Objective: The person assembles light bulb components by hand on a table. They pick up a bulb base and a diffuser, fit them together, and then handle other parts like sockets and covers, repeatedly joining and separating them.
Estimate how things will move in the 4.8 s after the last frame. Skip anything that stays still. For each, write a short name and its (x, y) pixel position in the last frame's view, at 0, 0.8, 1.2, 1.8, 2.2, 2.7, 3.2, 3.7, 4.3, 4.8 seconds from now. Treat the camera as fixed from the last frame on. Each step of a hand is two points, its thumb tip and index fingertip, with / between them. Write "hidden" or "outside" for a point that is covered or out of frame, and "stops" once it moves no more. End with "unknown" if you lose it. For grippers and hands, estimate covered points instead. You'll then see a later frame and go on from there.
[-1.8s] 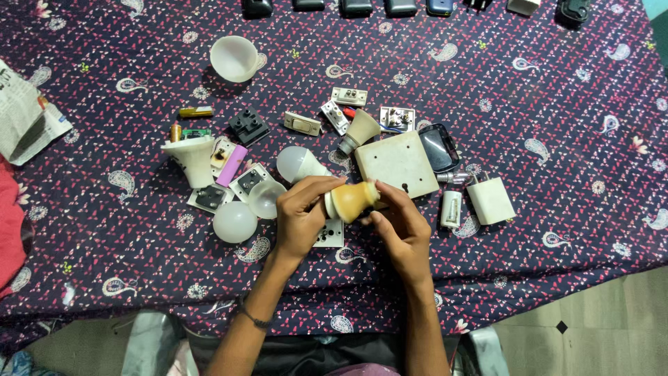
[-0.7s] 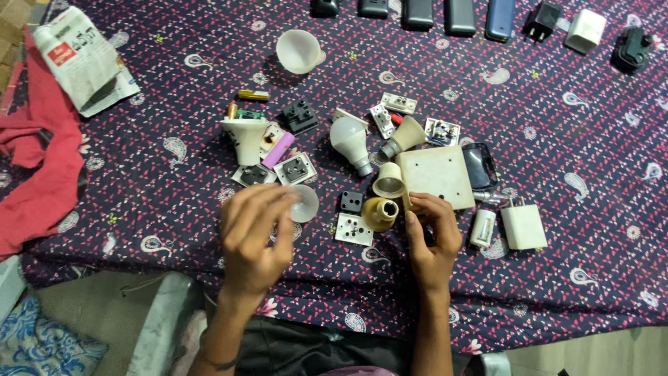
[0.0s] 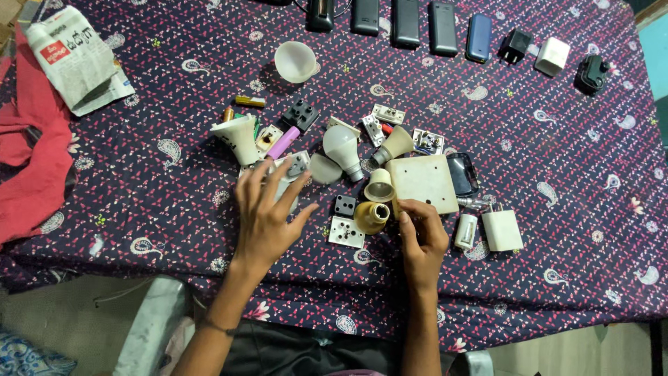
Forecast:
yellow bulb housing: (372, 216) (371, 218) (377, 226) (372, 230) (372, 233) (377, 229) stops
larger frosted diffuser dome: (282, 190) (307, 209) (344, 222) (344, 227) stops
left hand: (313, 207)/(308, 173) (329, 226)/(310, 189) (363, 244)/(351, 202) (366, 250)/(359, 211) (366, 257)/(359, 213) (364, 251)/(361, 203) stops
right hand: (404, 215)/(404, 204) (368, 232)/(384, 206) (380, 240)/(386, 219) (373, 244)/(377, 225) (371, 247)/(381, 221) (375, 237)/(383, 214) (375, 238)/(380, 212) stops

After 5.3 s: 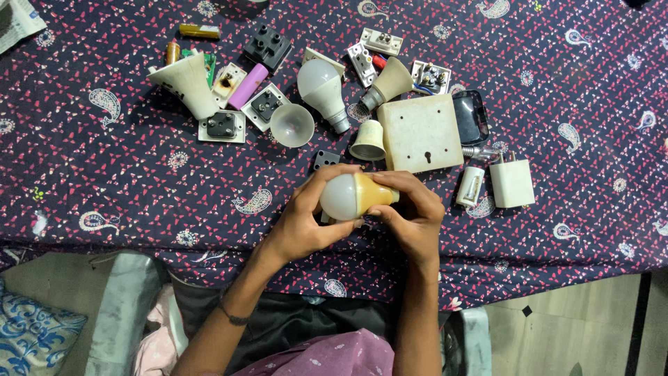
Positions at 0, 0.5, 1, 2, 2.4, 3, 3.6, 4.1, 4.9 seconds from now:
yellow bulb housing: (375, 194) (367, 180) (361, 179) (361, 179) (361, 179) (361, 179) (361, 179) (361, 179) (341, 200)
larger frosted diffuser dome: (338, 197) (231, 168) (245, 168) (248, 160) (255, 159) (261, 179) (244, 174) (227, 170) (227, 170)
smaller frosted diffuser dome: (291, 125) (291, 125) (291, 125) (291, 125) (291, 125) (291, 125) (309, 132) (301, 187) (309, 201)
left hand: (357, 224)/(354, 170) (261, 180)/(214, 143) (278, 181)/(225, 144) (277, 171)/(220, 130) (282, 174)/(238, 136) (291, 179)/(258, 141) (312, 159)/(301, 111) (312, 202)/(296, 163) (326, 227)/(316, 179)
right hand: (369, 209)/(378, 179) (372, 195)/(372, 172) (402, 169)/(398, 149) (438, 154)/(430, 137) (454, 148)/(454, 136) (429, 150)/(425, 146) (403, 158)/(408, 144) (387, 178)/(390, 150) (351, 210)/(356, 184)

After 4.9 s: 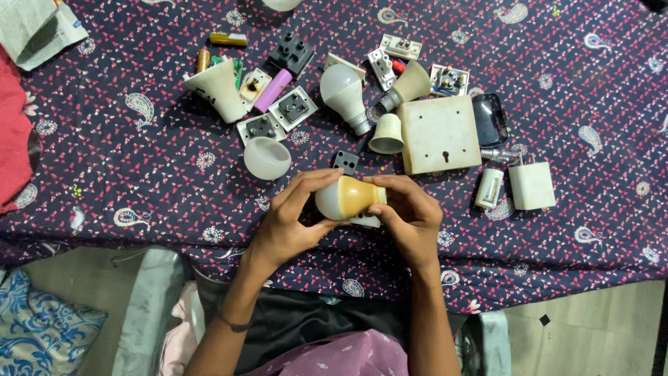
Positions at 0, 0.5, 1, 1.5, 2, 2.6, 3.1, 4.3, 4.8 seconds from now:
yellow bulb housing: (360, 196) (358, 196) (355, 173) stops
smaller frosted diffuser dome: (329, 198) (328, 199) (318, 187) (322, 192) (319, 194) (318, 212) (321, 215) (314, 213) (312, 217)
cream bulb base with metal cap: (406, 87) (406, 87) (406, 87) (394, 104) (460, 92) (353, 206) (358, 209) (353, 207) (348, 211)
left hand: (346, 223)/(337, 176) (346, 224)/(336, 174) (336, 207)/(315, 159) (338, 213)/(321, 166) (338, 216)/(319, 168) (339, 238)/(323, 185) (337, 236)/(325, 186) (334, 237)/(323, 183) (336, 240)/(327, 188)
right hand: (370, 206)/(375, 181) (369, 206)/(375, 181) (386, 179)/(393, 164) (409, 114)/(392, 80) (438, 94)/(455, 74) (363, 216)/(379, 190) (371, 214)/(378, 187) (363, 216)/(378, 193) (358, 219)/(374, 197)

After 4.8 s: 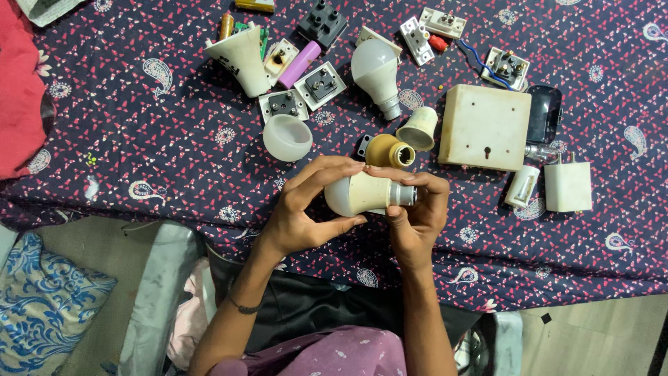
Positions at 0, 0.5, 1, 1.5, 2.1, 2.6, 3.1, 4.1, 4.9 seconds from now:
left hand: (361, 223)/(359, 169) (359, 230)/(359, 175) (357, 235)/(356, 177) (361, 224)/(353, 172) (363, 212)/(347, 160) (359, 214)/(356, 165) (353, 207)/(356, 167) (363, 223)/(349, 166) (359, 228)/(343, 175)
right hand: (390, 206)/(409, 181) (385, 209)/(401, 182) (385, 208)/(394, 182) (386, 198)/(407, 160) (374, 201)/(388, 169) (379, 202)/(390, 173) (379, 204)/(391, 174) (379, 204)/(391, 181) (377, 206)/(387, 181)

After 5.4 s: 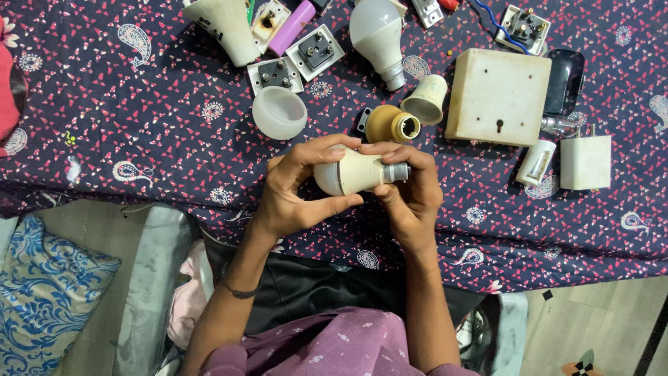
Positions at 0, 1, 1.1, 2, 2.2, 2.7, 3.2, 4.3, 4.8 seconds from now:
smaller frosted diffuser dome: (327, 174) (324, 169) (325, 167) (329, 152) (329, 153) (327, 153) (334, 167) (328, 156) (321, 151)
cream bulb base with metal cap: (367, 172) (364, 174) (364, 172) (365, 164) (365, 164) (382, 170) (379, 172) (363, 162) (355, 157)
left hand: (357, 204)/(340, 152) (347, 197)/(331, 148) (351, 193)/(333, 152) (340, 182)/(332, 129) (339, 183)/(332, 130) (318, 170)/(324, 118) (327, 197)/(330, 134) (346, 184)/(345, 149) (329, 165)/(330, 120)
right hand: (377, 185)/(388, 157) (356, 194)/(379, 154) (357, 190)/(376, 155) (359, 183)/(381, 152) (359, 184)/(381, 153) (385, 187)/(400, 149) (399, 183)/(396, 147) (364, 176)/(369, 149) (351, 177)/(357, 151)

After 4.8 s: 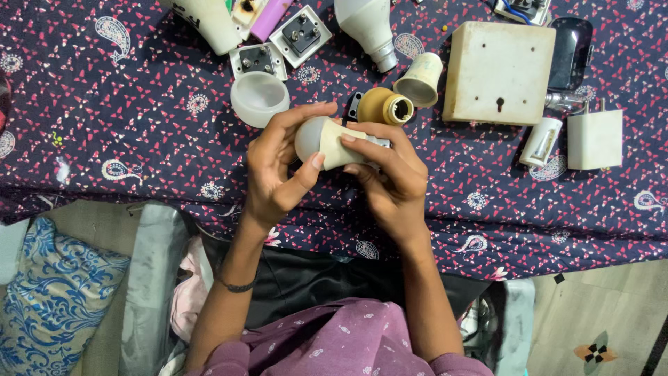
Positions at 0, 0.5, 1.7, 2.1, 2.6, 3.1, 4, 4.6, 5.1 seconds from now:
smaller frosted diffuser dome: (309, 140) (305, 144) (306, 150) (304, 156) (319, 133) (320, 128) (325, 128) (336, 151) (322, 143)
cream bulb base with metal cap: (344, 145) (339, 145) (339, 151) (336, 154) (356, 141) (350, 143) (358, 141) (366, 167) (349, 165)
left hand: (318, 155)/(317, 107) (315, 159)/(328, 121) (318, 167)/(338, 128) (316, 171)/(336, 132) (334, 163)/(322, 103) (332, 147)/(339, 112) (330, 158)/(324, 119) (346, 189)/(340, 119) (333, 136)/(331, 130)
right hand: (343, 166)/(346, 139) (341, 166)/(340, 139) (353, 167)/(337, 137) (347, 170)/(332, 141) (350, 160)/(369, 125) (343, 160)/(365, 129) (357, 153)/(369, 126) (377, 162)/(373, 136) (351, 176)/(368, 129)

